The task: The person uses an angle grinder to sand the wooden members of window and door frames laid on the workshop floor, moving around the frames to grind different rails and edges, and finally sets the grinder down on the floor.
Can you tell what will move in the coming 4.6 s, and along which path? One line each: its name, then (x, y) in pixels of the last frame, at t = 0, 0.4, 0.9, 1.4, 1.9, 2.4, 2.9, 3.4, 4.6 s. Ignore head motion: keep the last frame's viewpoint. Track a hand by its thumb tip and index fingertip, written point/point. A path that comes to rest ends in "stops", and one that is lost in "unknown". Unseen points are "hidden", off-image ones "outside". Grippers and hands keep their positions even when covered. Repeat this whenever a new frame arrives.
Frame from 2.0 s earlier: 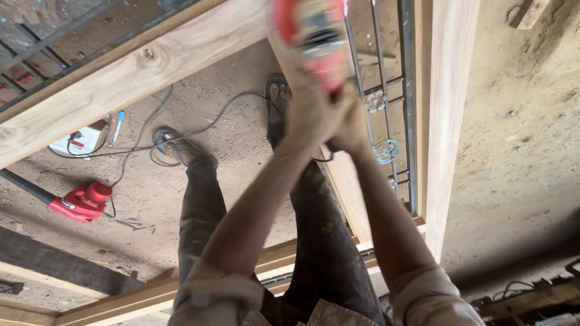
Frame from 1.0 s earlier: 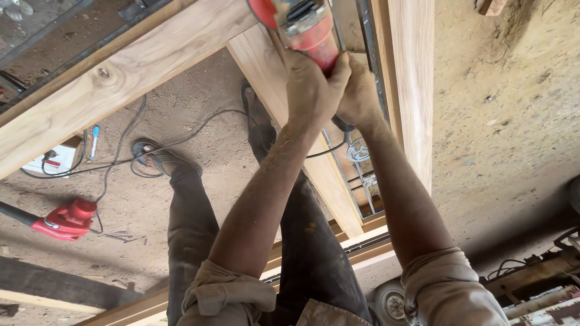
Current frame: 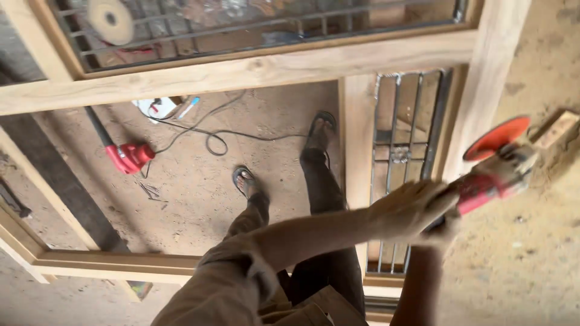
red angle grinder with orange disc: (480, 186) (321, 220) (162, 318) outside outside outside outside outside outside
black power cord: (258, 139) (258, 139) (258, 139) (258, 139) outside outside outside (310, 314) (376, 154)
left hand: (440, 229)/(454, 194) (284, 297)/(280, 273) outside outside/(90, 314) outside outside outside/(353, 321) (328, 317)/(327, 301) (340, 171)/(330, 160)
right hand: (443, 200)/(437, 179) (328, 234)/(320, 217) (186, 308)/(187, 280) outside/(32, 319) outside outside outside outside outside

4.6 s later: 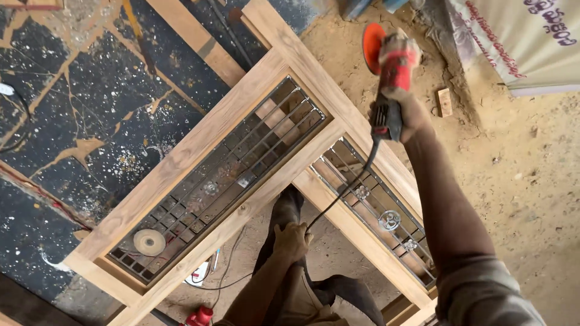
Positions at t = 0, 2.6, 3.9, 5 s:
red angle grinder with orange disc: (395, 72) outside outside outside
black power cord: (324, 213) (343, 314) (313, 268) (326, 293)
left hand: (312, 235)/(305, 232) outside outside outside
right hand: (385, 92)/(380, 92) outside outside outside

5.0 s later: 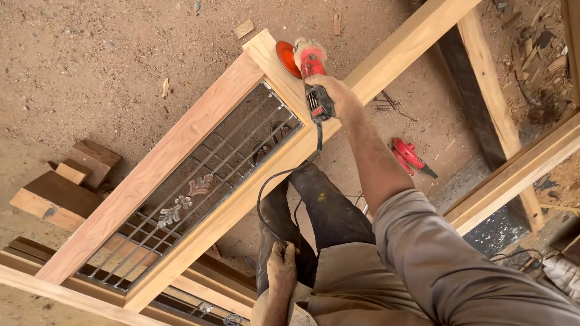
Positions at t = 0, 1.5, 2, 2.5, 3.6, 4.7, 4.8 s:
red angle grinder with orange disc: (313, 71) (371, 103) (380, 97) (393, 86) outside outside outside
black power cord: (260, 208) (310, 208) (394, 192) (402, 156) outside outside outside
left hand: (291, 244)/(292, 247) (309, 235)/(307, 236) (404, 210)/(397, 209) (411, 182)/(405, 185) outside outside outside
right hand: (308, 81)/(308, 87) (368, 127)/(370, 122) (390, 119)/(389, 108) (408, 103)/(407, 96) outside outside outside

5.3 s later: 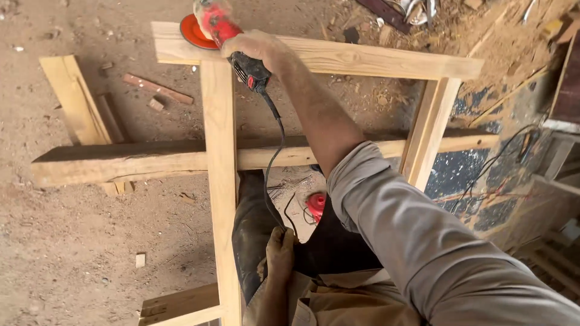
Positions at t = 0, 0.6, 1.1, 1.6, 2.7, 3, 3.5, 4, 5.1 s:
red angle grinder with orange disc: (226, 34) (440, 57) (504, 103) (490, 106) (443, 189) (429, 236) (417, 256) (423, 234) outside
black power cord: (267, 195) (379, 178) (429, 178) (413, 171) (389, 207) (402, 216) (417, 236) (423, 241) (419, 274)
left hand: (290, 231)/(292, 237) (383, 214)/(378, 218) (429, 207)/(421, 206) (419, 206)/(414, 210) (390, 215)/(384, 214) (404, 227)/(398, 226) (425, 246)/(418, 243) (432, 244)/(427, 242) (425, 271)/(419, 266)
right hand: (225, 49)/(229, 55) (435, 71)/(431, 75) (504, 95)/(498, 98) (488, 107)/(478, 109) (440, 189)/(432, 191) (426, 233)/(419, 235) (418, 254)/(408, 257) (424, 235)/(415, 235) outside

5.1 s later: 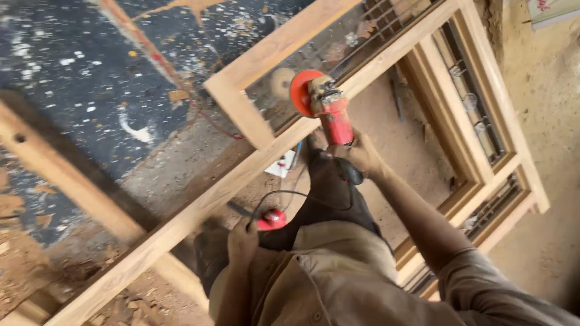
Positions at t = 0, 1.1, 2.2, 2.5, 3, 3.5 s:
red angle grinder with orange disc: (335, 122) (306, 79) (232, 10) (257, 4) (350, 39) (348, 68)
black power cord: (263, 199) (368, 185) (311, 145) (292, 211) (265, 170) (298, 256)
left hand: (253, 224)/(252, 224) (379, 209)/(378, 209) (330, 164)/(317, 172) (284, 244)/(287, 248) (243, 185)/(239, 181) (285, 286)/(288, 294)
right hand: (330, 154)/(330, 137) (330, 93)/(322, 81) (223, 17)/(219, 17) (271, 15)/(268, 18) (360, 48)/(357, 53) (356, 73)/(350, 80)

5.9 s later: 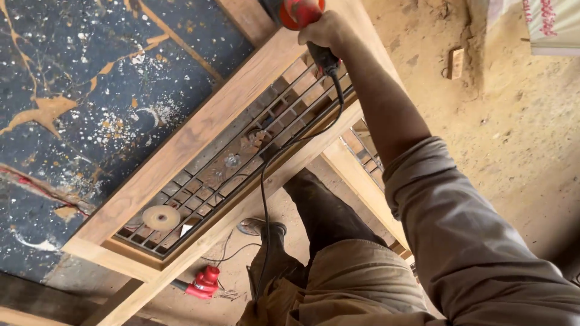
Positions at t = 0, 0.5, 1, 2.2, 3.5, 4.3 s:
red angle grinder with orange disc: (307, 15) (219, 137) (228, 317) outside outside (31, 213)
black power cord: (266, 217) (259, 249) (288, 276) (255, 228) stops
left hand: (263, 300)/(258, 304) (259, 305)/(262, 310) outside/(308, 322) outside outside (23, 196)/(49, 209)
right hand: (301, 46)/(311, 41) (231, 164)/(236, 158) outside/(246, 319) outside outside (37, 225)/(45, 217)

